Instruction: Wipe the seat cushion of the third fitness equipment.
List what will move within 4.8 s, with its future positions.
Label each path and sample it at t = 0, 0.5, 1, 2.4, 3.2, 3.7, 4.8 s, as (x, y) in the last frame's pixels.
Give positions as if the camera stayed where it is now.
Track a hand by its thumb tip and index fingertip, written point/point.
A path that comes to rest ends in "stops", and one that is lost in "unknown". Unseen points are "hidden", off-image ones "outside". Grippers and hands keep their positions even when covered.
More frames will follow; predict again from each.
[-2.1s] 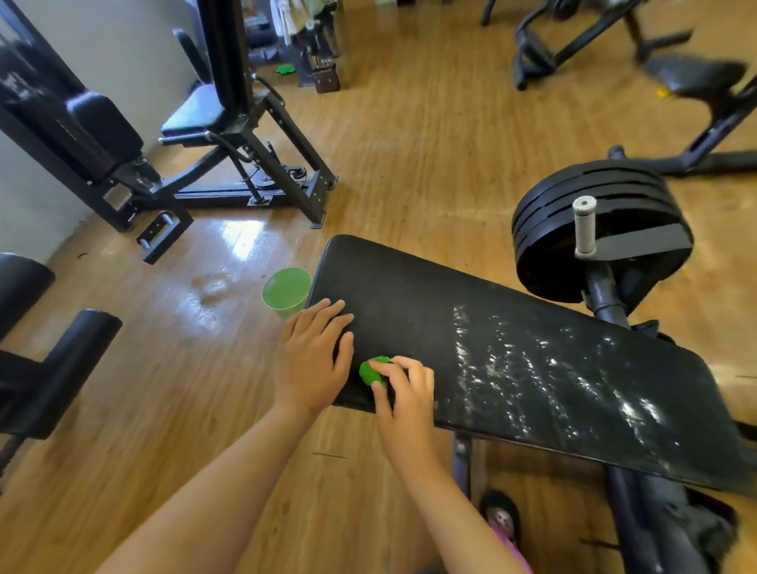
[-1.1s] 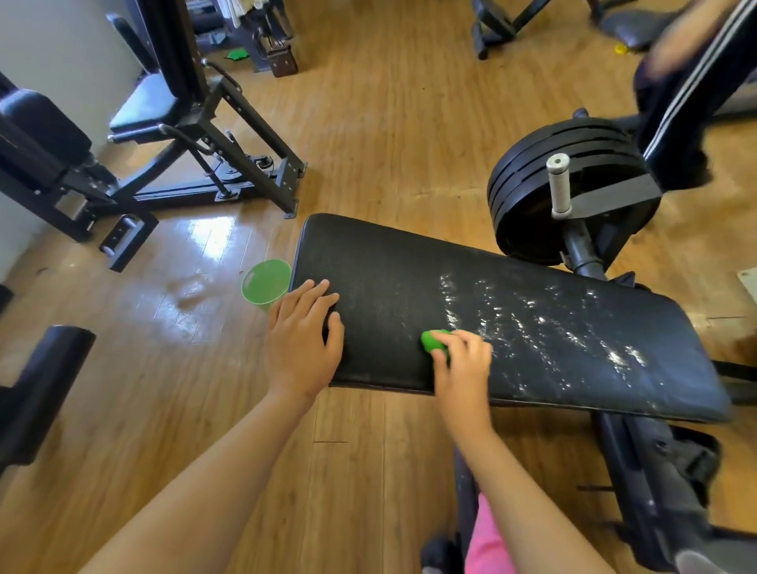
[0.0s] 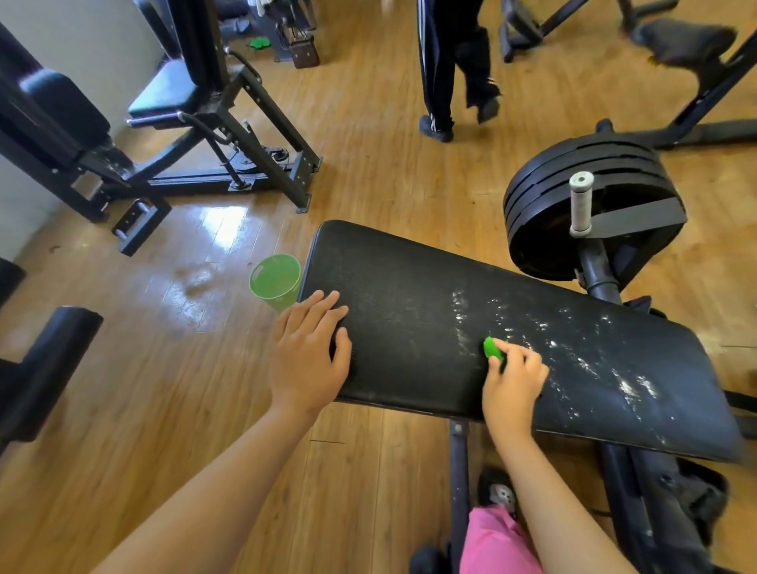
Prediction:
green towel with black trim: (494, 352) (429, 321) (465, 334) (444, 331) (547, 334) (573, 365) (603, 412)
left hand: (339, 326)/(343, 310) (344, 328)/(341, 311) (405, 316)/(394, 293) (404, 313)/(393, 294) (474, 339)/(468, 312) (477, 336)/(468, 313) (456, 353)/(455, 328)
right hand: (495, 361)/(496, 350) (432, 329)/(431, 316) (465, 345)/(463, 333) (447, 348)/(445, 331) (547, 344)/(547, 335) (572, 375)/(570, 362) (604, 403)/(603, 396)

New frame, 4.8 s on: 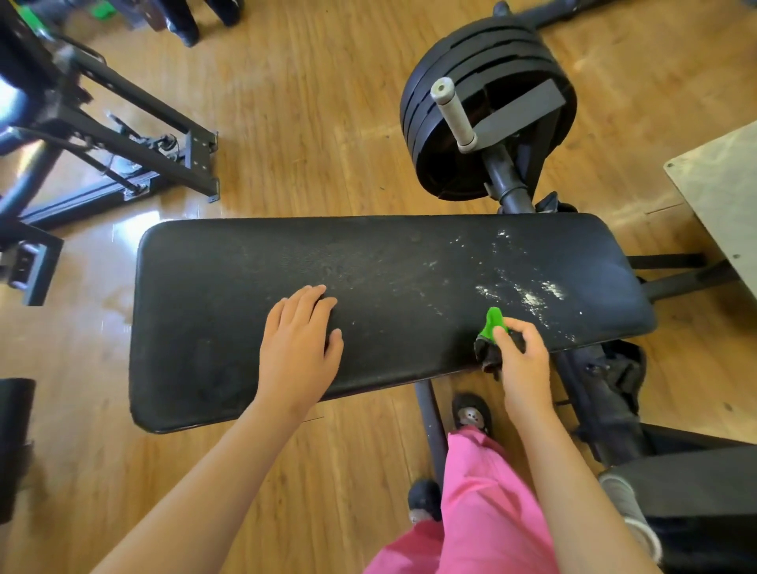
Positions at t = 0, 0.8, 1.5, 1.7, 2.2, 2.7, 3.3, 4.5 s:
green towel with black trim: (496, 338) (362, 295) (339, 294) (333, 317) (393, 343) (344, 228) (448, 308) (459, 296)
left hand: (332, 330)/(326, 303) (275, 337)/(271, 317) (276, 336)/(271, 316) (277, 335)/(271, 315) (326, 330)/(318, 311) (351, 328)/(339, 307) (395, 322)/(381, 299) (412, 316)/(391, 294)
right hand: (496, 328)/(492, 322) (354, 303)/(360, 282) (339, 303)/(328, 290) (333, 325)/(319, 312) (394, 355)/(380, 338) (350, 235)/(338, 226) (448, 309)/(438, 304) (461, 299)/(452, 290)

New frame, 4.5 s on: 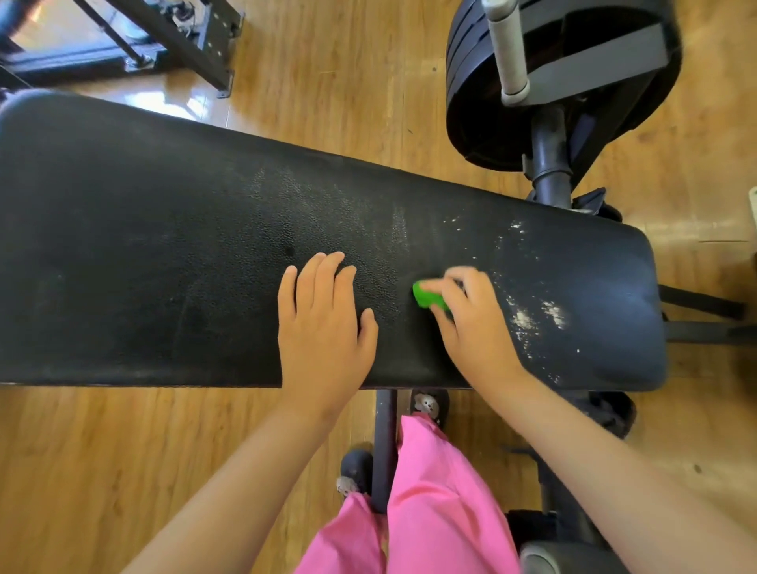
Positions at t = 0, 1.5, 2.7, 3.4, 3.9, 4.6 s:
green towel with black trim: (432, 295) (466, 243) (533, 336) (559, 321) (449, 336) (425, 376)
left hand: (360, 307)/(342, 270) (392, 304)/(374, 263) (434, 326)/(424, 291) (436, 325)/(427, 289) (421, 318)/(426, 287) (390, 320)/(399, 291)
right hand: (433, 300)/(426, 285) (468, 251)/(462, 237) (533, 343)/(526, 329) (553, 323)/(554, 315) (443, 337)/(436, 325) (424, 383)/(416, 360)

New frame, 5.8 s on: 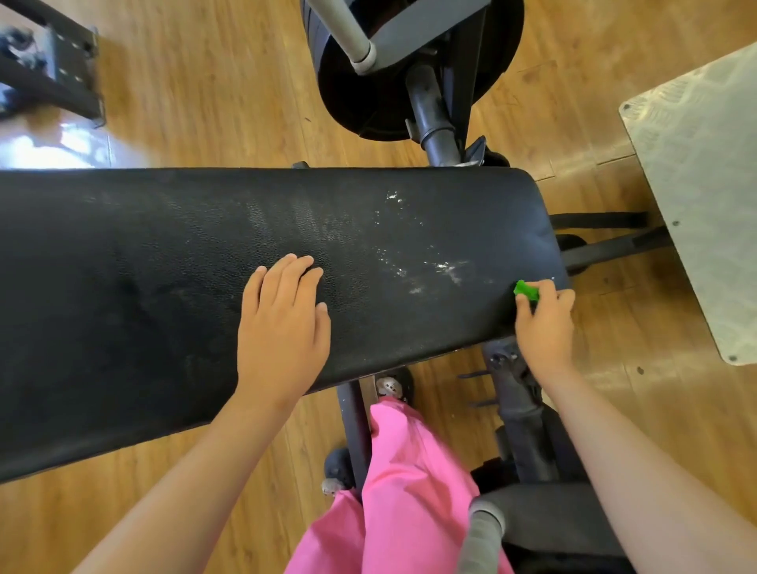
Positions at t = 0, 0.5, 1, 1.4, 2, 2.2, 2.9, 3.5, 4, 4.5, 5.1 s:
green towel with black trim: (529, 293) (408, 280) (378, 281) (438, 243) (361, 209) (447, 204) (409, 178) (373, 181) (538, 182) (393, 215) (561, 237)
left hand: (315, 301)/(310, 272) (312, 296)/(311, 270) (282, 254)/(275, 222) (282, 246)/(275, 216) (281, 247)/(276, 217) (282, 244)/(277, 215) (292, 245)/(278, 204) (353, 209)/(343, 178) stops
right hand: (522, 296)/(531, 292) (404, 283)/(407, 278) (376, 287)/(383, 282) (436, 244)/(443, 243) (360, 217)/(369, 209) (443, 206)/(451, 203) (407, 180)/(416, 173) (369, 186)/(369, 176) (536, 182)/(539, 179) (391, 227)/(395, 208) (560, 238)/(562, 235)

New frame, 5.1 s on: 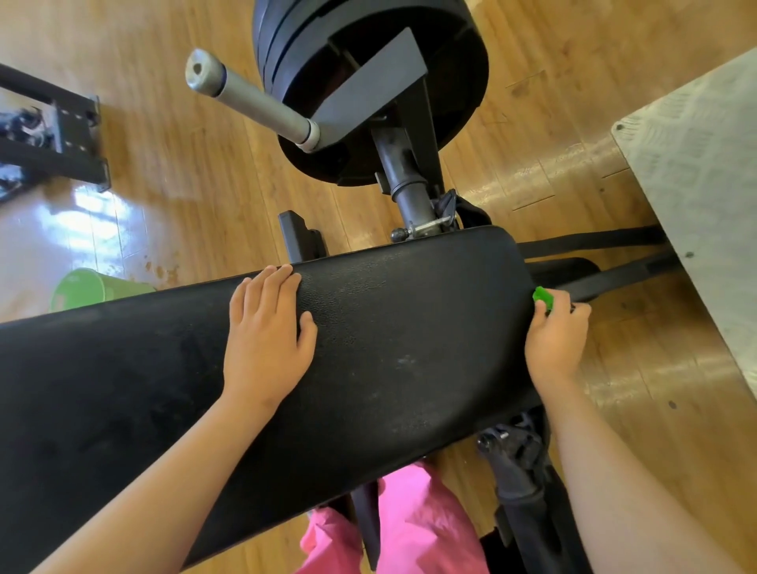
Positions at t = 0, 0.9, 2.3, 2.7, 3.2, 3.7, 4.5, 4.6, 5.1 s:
green towel with black trim: (545, 299) (432, 347) (543, 365) (399, 449) (417, 335) (263, 458) outside outside outside
left hand: (301, 309)/(290, 277) (302, 321)/(294, 286) (279, 390)/(276, 351) (237, 430)/(235, 391) (204, 450)/(202, 409) (126, 521)/(133, 472) outside outside outside
right hand: (543, 302)/(547, 296) (433, 351)/(434, 340) (540, 372)/(547, 364) (392, 468)/(400, 439) (414, 343)/(420, 332) (262, 478)/(259, 449) outside outside outside

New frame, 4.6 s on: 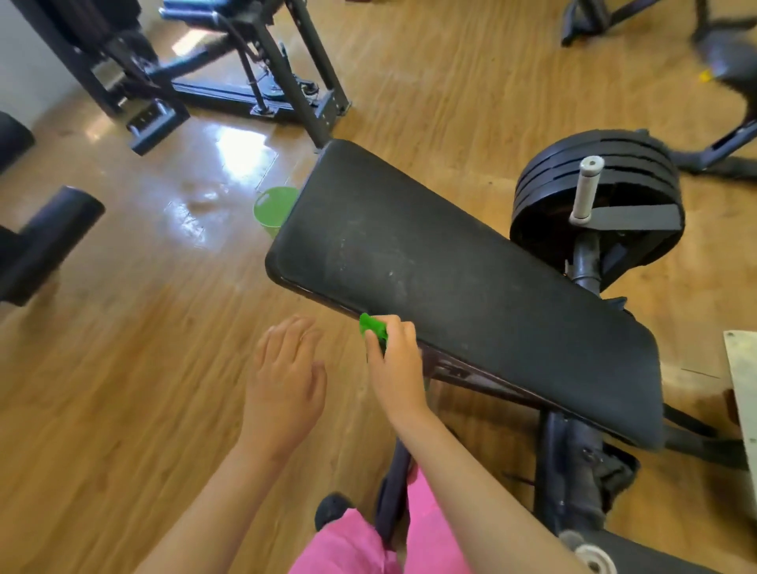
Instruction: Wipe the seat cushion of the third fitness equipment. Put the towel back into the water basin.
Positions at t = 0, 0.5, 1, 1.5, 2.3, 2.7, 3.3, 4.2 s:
green towel with black trim: (375, 328) (179, 410) outside (37, 171) (54, 56) (102, 40) (162, 28) (184, 71)
left hand: (314, 359)/(316, 333) (100, 422)/(100, 393) (11, 340)/outside outside (30, 35)/(39, 39) (90, 30)/(100, 39) (160, 11)/(168, 23) (173, 60)/(175, 62)
right hand: (368, 330)/(369, 324) (168, 403)/(169, 380) (20, 314)/(11, 326) (57, 120)/(64, 141) (64, 31)/(77, 54) (110, 15)/(108, 20) (160, 18)/(166, 24) (195, 58)/(193, 59)

